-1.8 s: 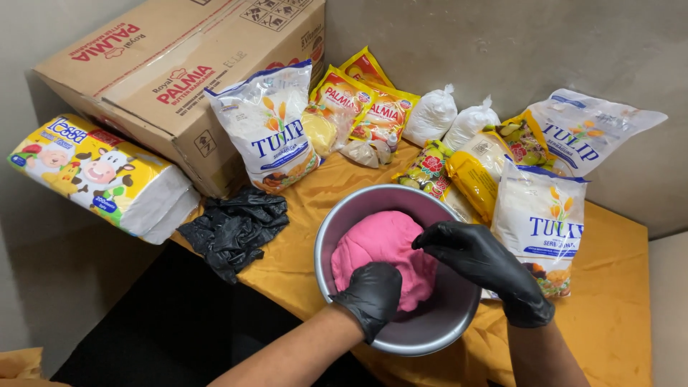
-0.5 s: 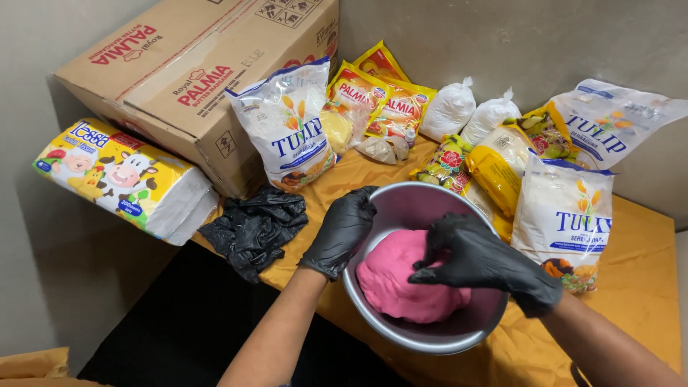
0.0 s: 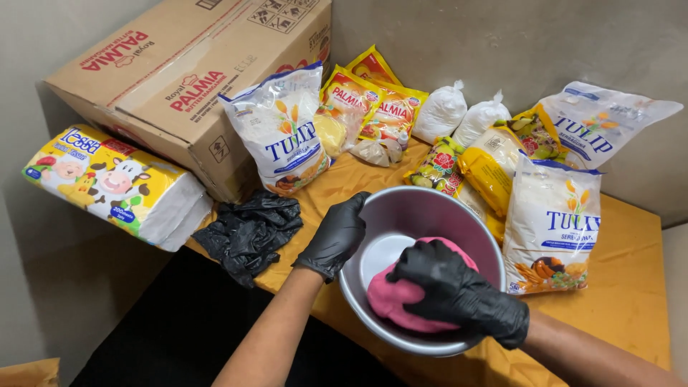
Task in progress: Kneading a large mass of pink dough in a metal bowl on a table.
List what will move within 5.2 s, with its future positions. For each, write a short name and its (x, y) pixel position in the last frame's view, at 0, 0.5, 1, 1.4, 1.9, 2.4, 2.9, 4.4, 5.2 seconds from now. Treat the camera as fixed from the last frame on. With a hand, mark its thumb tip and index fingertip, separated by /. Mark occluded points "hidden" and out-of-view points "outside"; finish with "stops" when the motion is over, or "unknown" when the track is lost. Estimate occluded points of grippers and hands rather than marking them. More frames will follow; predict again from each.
pink dough: (419, 286) (447, 241) (408, 256) (409, 258) (413, 267) (406, 271) (403, 281) (403, 255) (409, 259)
left hand: (358, 223)/(375, 203) (358, 218)/(366, 185) (373, 212)/(371, 201) (422, 256)/(409, 255) (415, 250)/(421, 236) (369, 224)/(365, 193) (354, 222)/(362, 195) (356, 222)/(360, 190) (424, 271)/(409, 265)
right hand: (402, 281)/(415, 283) (456, 218)/(490, 212) (443, 260)/(435, 239) (416, 280)/(420, 263) (414, 325)/(412, 296) (384, 249)/(386, 214) (425, 318)/(413, 296) (420, 258)/(419, 233) (444, 281)/(443, 267)

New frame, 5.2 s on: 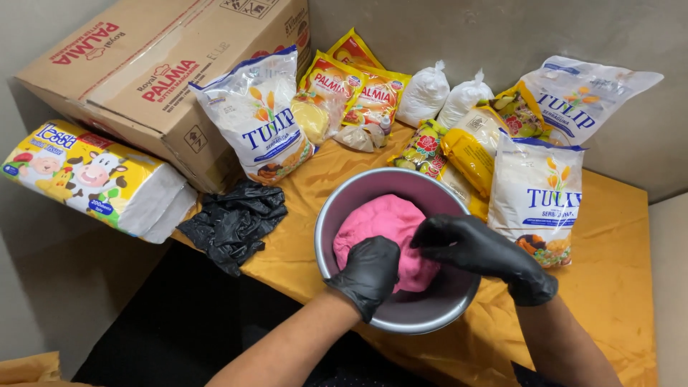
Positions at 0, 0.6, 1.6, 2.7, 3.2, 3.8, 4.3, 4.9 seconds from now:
pink dough: (386, 241) (387, 252) (388, 270) (375, 248) (389, 248) (384, 248) (387, 258) (397, 261)
left hand: (402, 251)/(388, 247) (368, 210)/(373, 203) (353, 195)/(357, 175) (347, 191)/(347, 161) (388, 243)/(372, 234) (420, 285)/(397, 285) (348, 201)/(345, 181) (340, 205)/(344, 180)
right hand: (421, 260)/(421, 247) (397, 252)/(397, 240) (351, 292)/(343, 243) (381, 251)/(378, 218) (396, 260)/(398, 248) (414, 274)/(405, 256) (358, 240)/(363, 206) (401, 262)/(410, 233)

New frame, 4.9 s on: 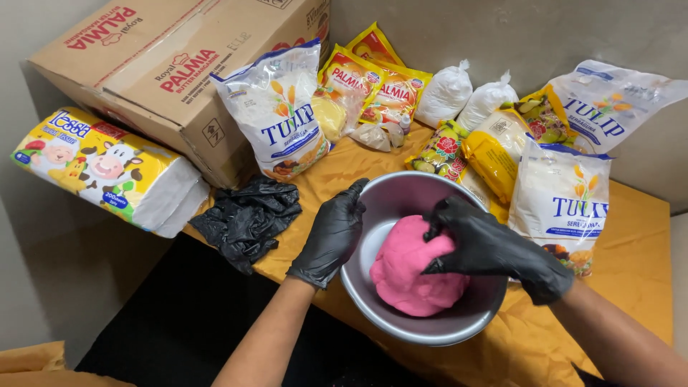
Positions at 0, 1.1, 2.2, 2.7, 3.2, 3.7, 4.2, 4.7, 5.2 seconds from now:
pink dough: (418, 267) (449, 233) (402, 245) (404, 255) (409, 262) (404, 270) (430, 263) (415, 241) (407, 251)
left hand: (361, 206)/(365, 180) (349, 215)/(364, 176) (420, 269)/(398, 259) (372, 198)/(377, 182) (367, 195)/(372, 193) (366, 193)/(368, 181) (363, 205)/(366, 177) (366, 198)/(368, 170) (394, 218)/(383, 217)
right hand: (423, 268)/(433, 239) (466, 222)/(494, 208) (446, 269)/(449, 260) (409, 241)/(413, 224) (419, 288)/(398, 280) (357, 276)/(364, 236) (420, 238)/(436, 237) (429, 231)/(436, 222) (429, 273)/(438, 260)

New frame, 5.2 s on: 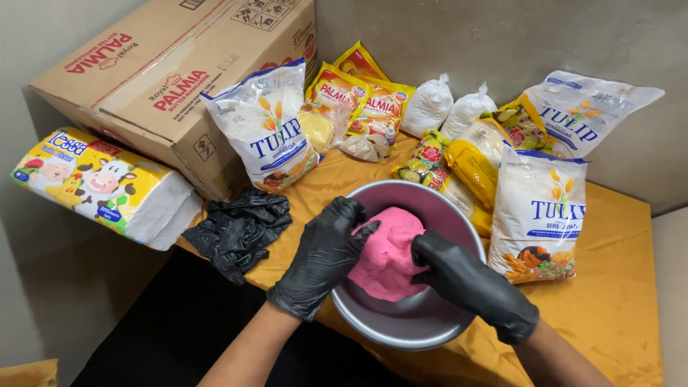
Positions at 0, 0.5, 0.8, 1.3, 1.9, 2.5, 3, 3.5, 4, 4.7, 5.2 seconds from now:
pink dough: (389, 254) (391, 255) (396, 273) (386, 272) (398, 272) (381, 265) (423, 247) (383, 244) (392, 243) (383, 252) (385, 272)
left hand: (374, 222)/(365, 222) (419, 295)/(408, 272) (383, 279)/(398, 258) (350, 199)/(349, 192) (350, 208)/(354, 198) (345, 213)/(349, 187) (344, 214)/(348, 183) (347, 210)/(348, 178) (398, 238)/(383, 237) (401, 281)/(387, 286) (352, 190)/(352, 203)
right hand: (411, 275)/(419, 262) (408, 255)/(402, 216) (396, 266)/(380, 223) (402, 292)/(403, 267) (385, 286)/(396, 278) (370, 270)/(353, 238) (431, 247)/(454, 217) (403, 277)/(394, 234) (398, 267)/(396, 245) (406, 254)/(401, 257) (347, 259)/(351, 234)

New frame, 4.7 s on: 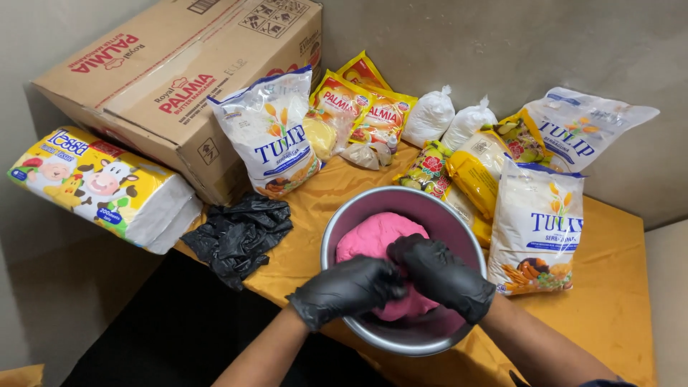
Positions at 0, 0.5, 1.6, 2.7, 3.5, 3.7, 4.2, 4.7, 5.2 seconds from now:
pink dough: (387, 261) (389, 281) (403, 290) (439, 261) (389, 248) (383, 250) (382, 260) (395, 272) (401, 273)
left hand: (407, 291)/(392, 295) (359, 198)/(358, 211) (363, 210)/(363, 199) (351, 217)/(351, 188) (390, 262)/(381, 257) (421, 299)/(396, 293) (414, 297)/(416, 284) (341, 217)/(341, 203) (349, 215)/(351, 200)
right hand: (410, 264)/(405, 266) (352, 267)/(355, 242) (384, 330)/(379, 310) (460, 244)/(483, 246) (404, 276)/(407, 278) (403, 291)/(416, 275) (408, 279)/(406, 265) (360, 280)/(352, 258) (437, 307)/(408, 283)

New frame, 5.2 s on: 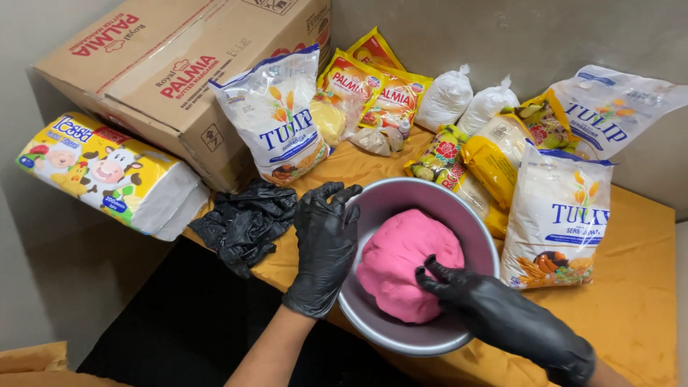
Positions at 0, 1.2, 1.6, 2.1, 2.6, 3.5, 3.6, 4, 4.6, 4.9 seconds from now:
pink dough: (410, 266) (404, 273) (398, 284) (413, 277) (391, 256) (399, 265) (397, 265) (398, 271) (395, 289) (402, 286)
left hand: (355, 205)/(357, 189) (418, 268)/(410, 262) (353, 210)/(354, 197) (358, 229)/(380, 186) (364, 224)/(381, 198) (410, 286)/(397, 278) (414, 290)/(395, 282) (386, 218)/(384, 205) (352, 212)/(354, 205) (356, 216)/(361, 191)
right hand: (446, 301)/(416, 276) (400, 245)/(398, 210) (379, 277)/(375, 243) (412, 270)/(421, 231) (415, 281)/(402, 245) (436, 296)/(426, 250) (433, 261)/(420, 241) (420, 266)/(420, 244) (409, 289)/(398, 266) (335, 271)/(333, 228)

